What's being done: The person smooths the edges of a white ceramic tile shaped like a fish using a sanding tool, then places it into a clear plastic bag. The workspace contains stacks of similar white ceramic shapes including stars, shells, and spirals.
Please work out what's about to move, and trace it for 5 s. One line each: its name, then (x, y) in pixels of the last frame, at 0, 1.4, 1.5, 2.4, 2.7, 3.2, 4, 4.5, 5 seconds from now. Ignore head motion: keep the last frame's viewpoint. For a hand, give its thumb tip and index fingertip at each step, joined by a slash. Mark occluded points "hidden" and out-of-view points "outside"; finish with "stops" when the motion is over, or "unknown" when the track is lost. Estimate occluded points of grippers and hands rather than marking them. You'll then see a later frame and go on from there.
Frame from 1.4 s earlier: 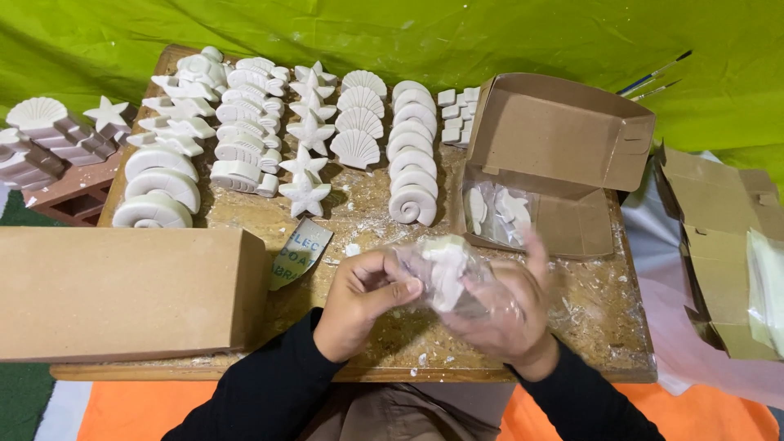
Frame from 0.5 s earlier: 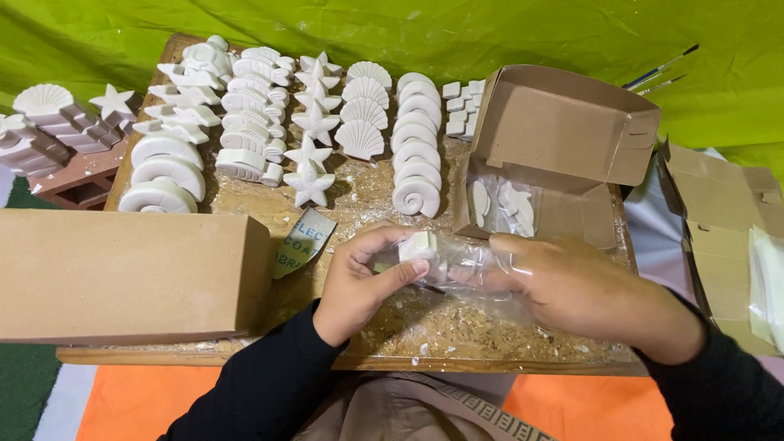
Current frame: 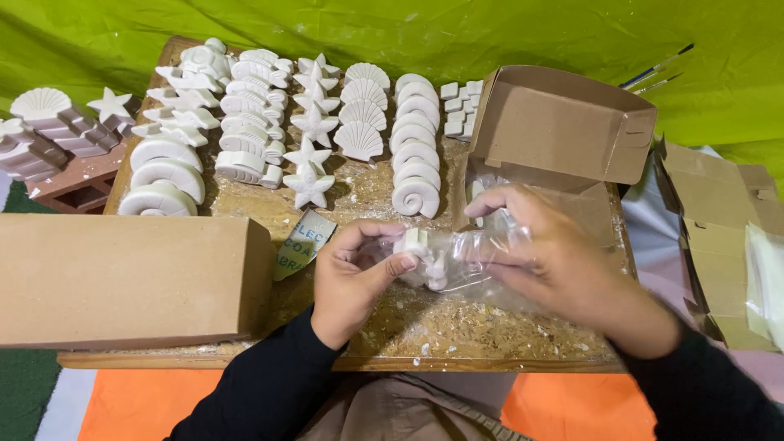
clear plastic bag: (459, 260) (454, 276) (454, 278) (429, 244) (396, 233) (398, 223) (420, 224) (424, 233) (468, 174)
white ceramic seahorse tile: (423, 257) (439, 266) (439, 266) (413, 281) (406, 266) (427, 249) (433, 254) (435, 269) (444, 225)
left hand: (412, 262)/(397, 232) (436, 279)/(432, 240) (436, 276)/(431, 240) (395, 247)/(397, 248) (371, 220)/(372, 227) (428, 260)/(415, 240) (428, 265)/(414, 244) (407, 235)/(416, 253) (445, 226)/(435, 198)
right hand: (477, 272)/(451, 254) (465, 286)/(459, 266) (470, 283)/(462, 266) (474, 218)/(455, 181) (420, 300)/(441, 230) (443, 262)/(458, 233) (445, 253)/(444, 234) (444, 265)/(446, 253) (487, 226)/(491, 199)

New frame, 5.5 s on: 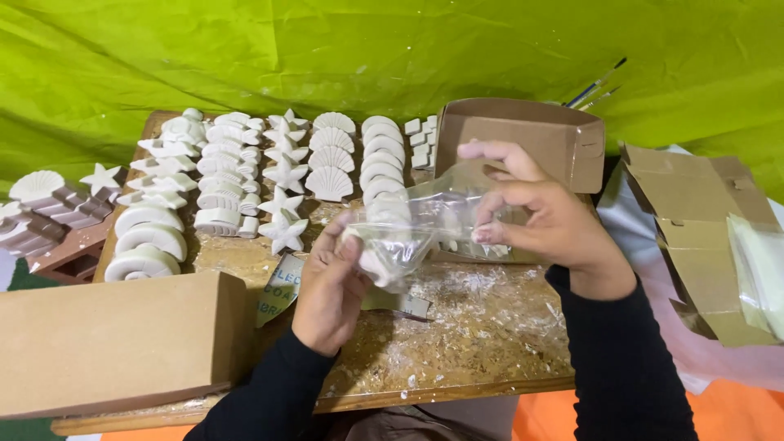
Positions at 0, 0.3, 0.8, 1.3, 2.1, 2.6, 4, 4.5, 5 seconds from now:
clear plastic bag: (423, 223) (417, 231) (431, 243) (384, 208) (394, 223) (407, 218) (442, 243) (427, 246) (405, 248)
white ceramic seahorse tile: (371, 255) (355, 252) (358, 259) (343, 244) (307, 242) (357, 254) (410, 277) (407, 271) (402, 263)
left hand: (357, 243)/(357, 217) (331, 231)/(353, 219) (349, 237)/(358, 230) (346, 236)/(338, 210) (304, 243)/(273, 218) (360, 248)/(343, 231) (409, 294)/(413, 259) (400, 275)/(398, 253) (370, 253)/(382, 251)
right hand: (477, 236)/(482, 234) (533, 226)/(524, 228) (467, 187)/(454, 178) (540, 123)/(539, 119) (349, 292)/(351, 284) (456, 209)/(425, 188) (491, 162)/(528, 101) (427, 243)/(413, 234) (419, 238)/(408, 228)

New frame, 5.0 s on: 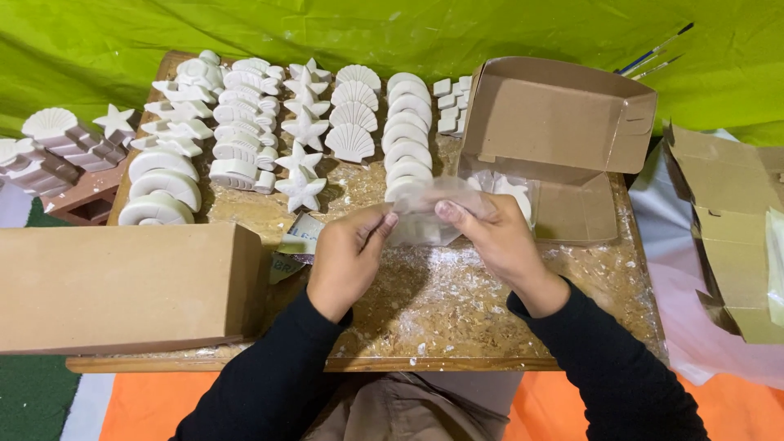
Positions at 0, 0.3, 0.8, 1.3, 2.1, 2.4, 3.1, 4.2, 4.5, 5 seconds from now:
clear plastic bag: (429, 214) (426, 255) (425, 312) (424, 316) (422, 288) (421, 283) (420, 284) (427, 275) (428, 272) (429, 269)
white ceramic seahorse tile: (423, 230) (421, 240) (418, 256) (417, 259) (417, 255) (417, 255) (417, 255) (424, 272) (425, 270) (433, 266)
left hand: (392, 216)/(403, 215) (398, 253)/(417, 248) (400, 320)/(415, 298) (400, 329)/(415, 306) (402, 334)/(406, 314) (378, 321)/(395, 305) (387, 333)/(393, 310) (387, 269)/(387, 262) (396, 263)/(392, 251) (418, 277)/(421, 268)
right hand: (444, 204)/(433, 194) (455, 270)/(447, 255) (461, 423)/(443, 346) (457, 388)/(427, 306) (462, 335)/(454, 316) (453, 310)/(447, 303) (425, 339)/(438, 301) (452, 264)/(447, 271) (454, 258)/(447, 257) (456, 262)/(448, 244)

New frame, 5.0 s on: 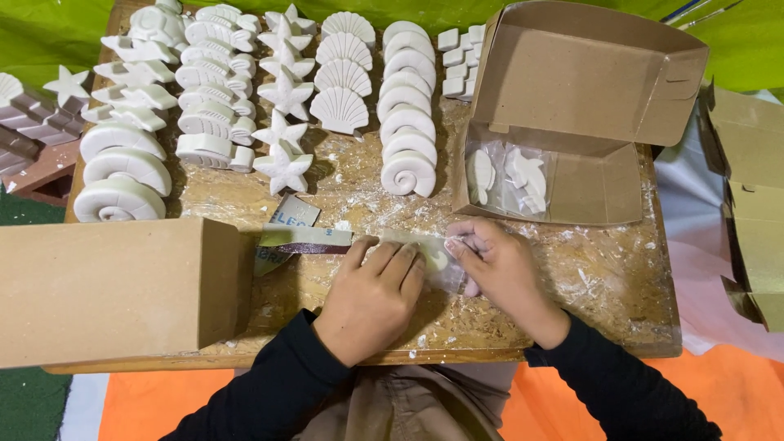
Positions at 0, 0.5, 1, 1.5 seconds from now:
clear plastic bag: (429, 260) (433, 262) (434, 265) (445, 264)
left hand: (416, 272)/(421, 261) (416, 264)/(422, 252) (417, 264)/(425, 249) (428, 300)/(415, 230)
right hand: (460, 251)/(451, 230) (444, 295)/(434, 251) (444, 276)/(443, 271) (475, 268)/(454, 218)

